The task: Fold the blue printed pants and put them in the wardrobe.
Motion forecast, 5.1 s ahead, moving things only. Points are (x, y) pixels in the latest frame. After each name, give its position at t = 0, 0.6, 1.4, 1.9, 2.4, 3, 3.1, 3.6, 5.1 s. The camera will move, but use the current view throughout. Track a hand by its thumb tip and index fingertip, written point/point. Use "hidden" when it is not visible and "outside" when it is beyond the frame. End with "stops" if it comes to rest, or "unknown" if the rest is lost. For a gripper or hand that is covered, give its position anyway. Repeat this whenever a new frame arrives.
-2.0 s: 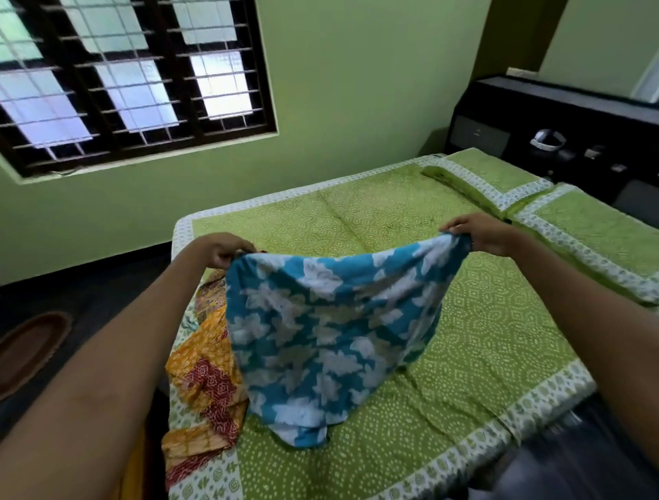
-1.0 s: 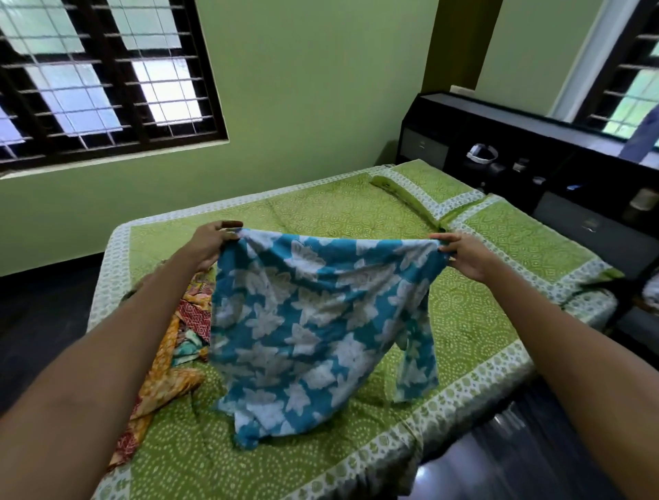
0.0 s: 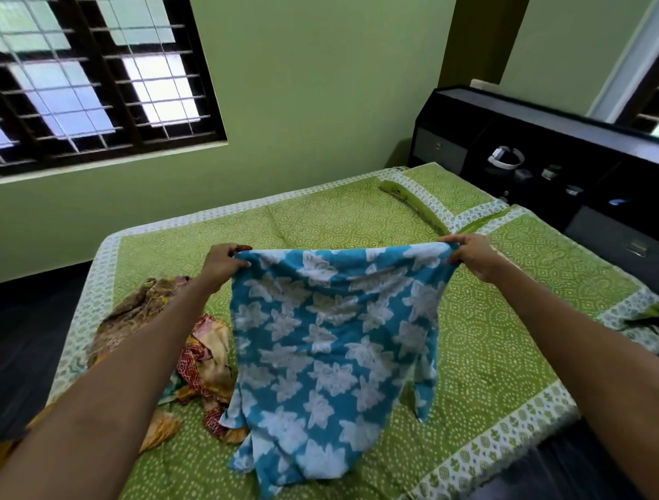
blue floral printed garment: (327, 348) (326, 263) (341, 305) (348, 347) (345, 306) (352, 303) (346, 289) (352, 257) (355, 258)
left hand: (246, 268)/(247, 253) (239, 166)/(236, 157) (254, 350)/(253, 350) (289, 391)/(288, 387) (350, 332)/(358, 320) (339, 264)/(341, 262) (330, 241)/(332, 240) (336, 184)/(331, 178) (323, 157)/(318, 154)
right hand: (450, 264)/(440, 246) (443, 170)/(431, 158) (437, 331)/(437, 331) (422, 384)/(421, 382) (364, 336)/(365, 316) (398, 329)/(402, 325) (411, 283)/(409, 277) (429, 210)/(412, 210) (417, 150)/(423, 151)

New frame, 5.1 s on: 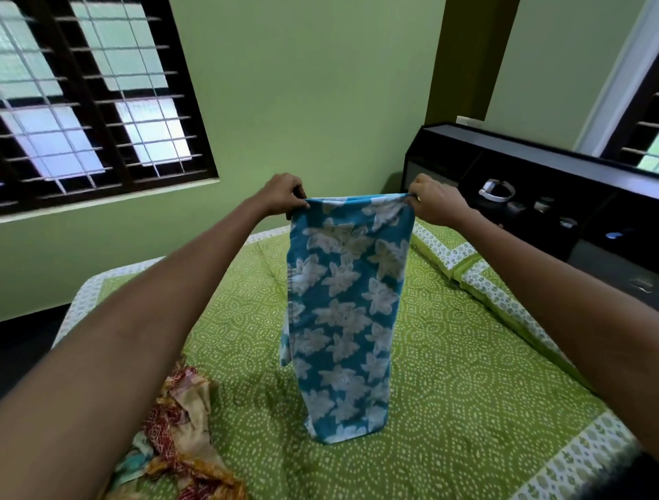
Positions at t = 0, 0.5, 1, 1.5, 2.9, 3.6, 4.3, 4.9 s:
blue floral printed garment: (344, 314) (358, 296) (372, 213) (379, 302) (380, 419) (373, 420) (376, 413) (382, 410)
left hand: (306, 207)/(301, 203) (324, 199)/(321, 198) (332, 158)/(329, 158) (340, 329)/(338, 327) (387, 481)/(371, 453) (382, 478)/(375, 449) (376, 379)/(377, 380) (367, 338)/(369, 340)
right hand: (406, 197)/(413, 197) (405, 202)/(404, 200) (410, 170)/(420, 161) (430, 336)/(428, 331) (392, 409)/(405, 393) (393, 452)/(412, 442) (360, 426)/(381, 420) (357, 420)/(378, 416)

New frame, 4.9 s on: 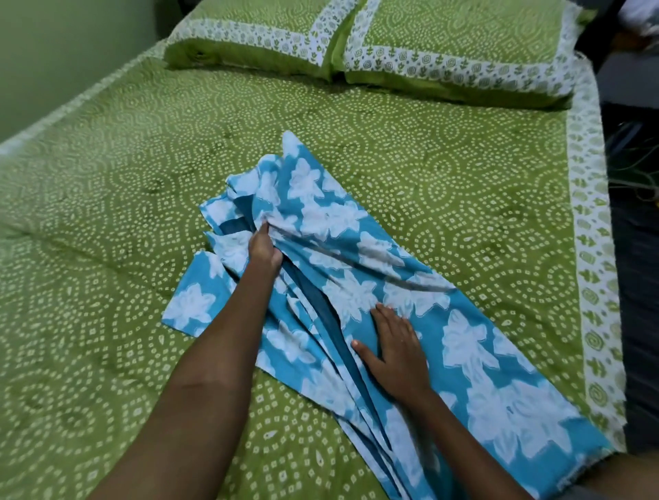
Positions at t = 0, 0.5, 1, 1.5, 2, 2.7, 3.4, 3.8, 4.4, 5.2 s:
blue floral printed garment: (366, 294) (370, 291) (368, 297) (355, 311) (358, 304) (350, 313) (370, 337) (375, 338) (382, 354) (382, 329)
left hand: (274, 215)/(279, 219) (278, 206)/(282, 209) (256, 208)/(257, 185) (274, 206)/(274, 189) (319, 215)/(320, 193) (292, 295)/(286, 272) (277, 368)/(263, 356) (236, 383)/(216, 357) (217, 434)/(165, 414) (331, 356)/(317, 355)
right hand: (355, 339)/(371, 305) (344, 316)/(343, 309) (338, 325)/(330, 310) (352, 298)/(351, 290) (346, 323)/(350, 292) (345, 318)/(351, 289) (376, 425)/(379, 387) (389, 429)/(382, 389) (342, 446)/(355, 381) (513, 370)/(464, 334)

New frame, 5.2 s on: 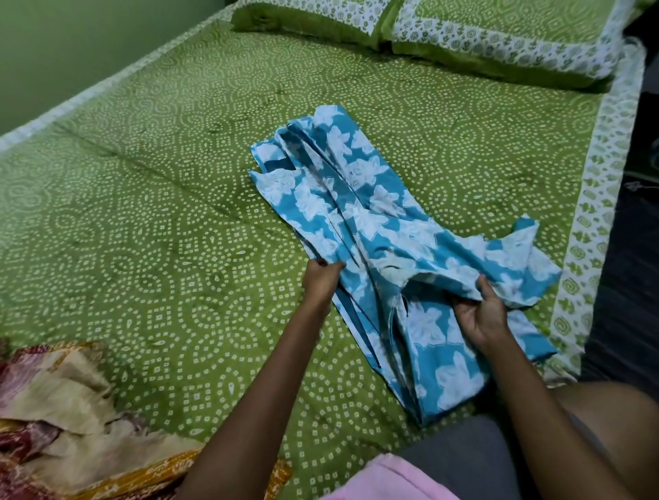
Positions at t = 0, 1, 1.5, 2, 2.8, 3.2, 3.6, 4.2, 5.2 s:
blue floral printed garment: (386, 247) (383, 247) (379, 252) (377, 248) (380, 251) (373, 248) (372, 257) (379, 243) (373, 245)
left hand: (342, 264)/(331, 267) (200, 252)/(198, 245) (192, 264)/(181, 251) (180, 254)/(167, 254) (168, 259)/(194, 266) (186, 279)/(184, 285) (177, 264)/(180, 284) (174, 284)/(176, 289) (170, 282)/(175, 290)
right hand: (483, 275)/(455, 265) (478, 275)/(455, 267) (465, 263)/(457, 245) (446, 251)/(445, 237) (244, 292)/(237, 261) (297, 300)/(288, 280) (320, 237)/(306, 224) (321, 226)/(324, 218) (315, 273)/(321, 262)

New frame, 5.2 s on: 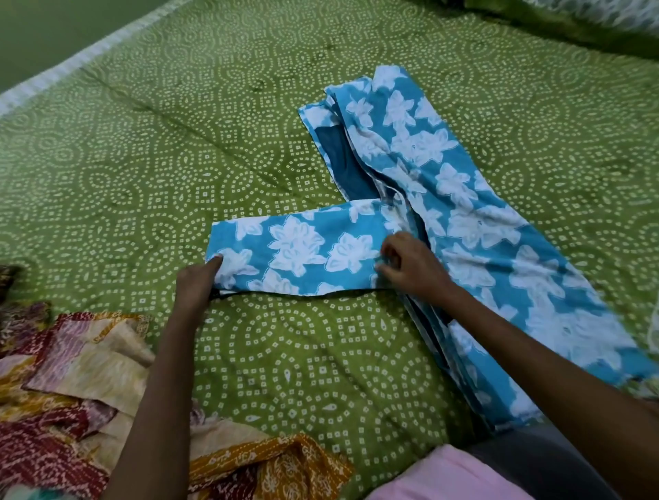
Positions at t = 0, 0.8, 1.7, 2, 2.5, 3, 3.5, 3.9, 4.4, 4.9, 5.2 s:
blue floral printed garment: (448, 232) (459, 243) (456, 243) (462, 245) (461, 253) (472, 260) (481, 255) (461, 237) (458, 220) (449, 217) (437, 224)
left hand: (218, 255)/(222, 265) (231, 250)/(226, 270) (224, 249)/(208, 251) (224, 254)/(195, 246) (442, 335)/(453, 310) (480, 367)/(483, 366) (451, 297)/(448, 285) (410, 206)/(391, 207) (399, 164)/(384, 159) (362, 107)/(356, 110) (338, 117)/(324, 111)
right hand: (377, 258)/(384, 246) (431, 278)/(427, 282) (412, 284)/(411, 277) (444, 308)/(446, 290) (549, 394)/(526, 354) (645, 365)/(633, 349) (467, 329)/(472, 310) (422, 275)/(442, 266) (424, 206)/(431, 195) (416, 217)/(427, 195) (403, 228)/(406, 217)

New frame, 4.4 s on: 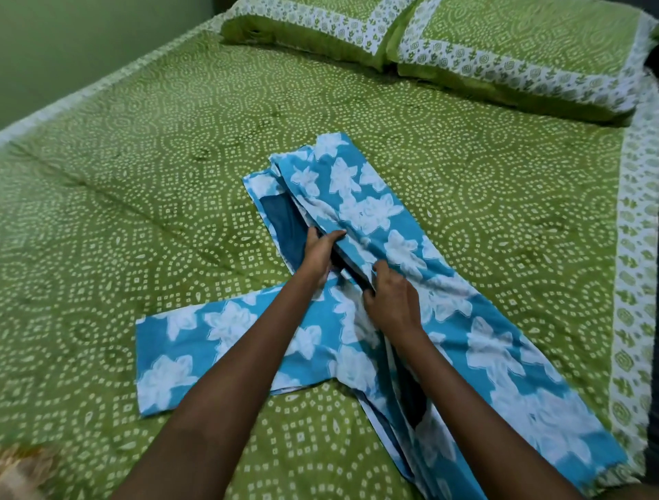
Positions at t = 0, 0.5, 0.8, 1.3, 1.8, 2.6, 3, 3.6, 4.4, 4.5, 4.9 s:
blue floral printed garment: (407, 294) (400, 290) (389, 298) (381, 295) (377, 308) (369, 302) (380, 304) (380, 311) (376, 315) stops
left hand: (345, 234)/(330, 227) (306, 176)/(301, 177) (282, 186)/(269, 179) (267, 175)/(256, 168) (268, 172)/(260, 174) (245, 174)/(245, 180) (253, 174)/(250, 181) (301, 244)/(289, 250) (298, 256)/(287, 258) (343, 263)/(341, 253) (433, 373)/(398, 321)
right hand: (370, 282)/(376, 269) (364, 293)/(372, 269) (350, 308)/(353, 295) (342, 281)/(347, 295) (340, 154)/(341, 152) (298, 192)/(299, 176) (348, 258)/(355, 236) (373, 371)/(386, 369) (395, 448)/(387, 436) (418, 367)/(414, 355) (461, 377)/(482, 338)

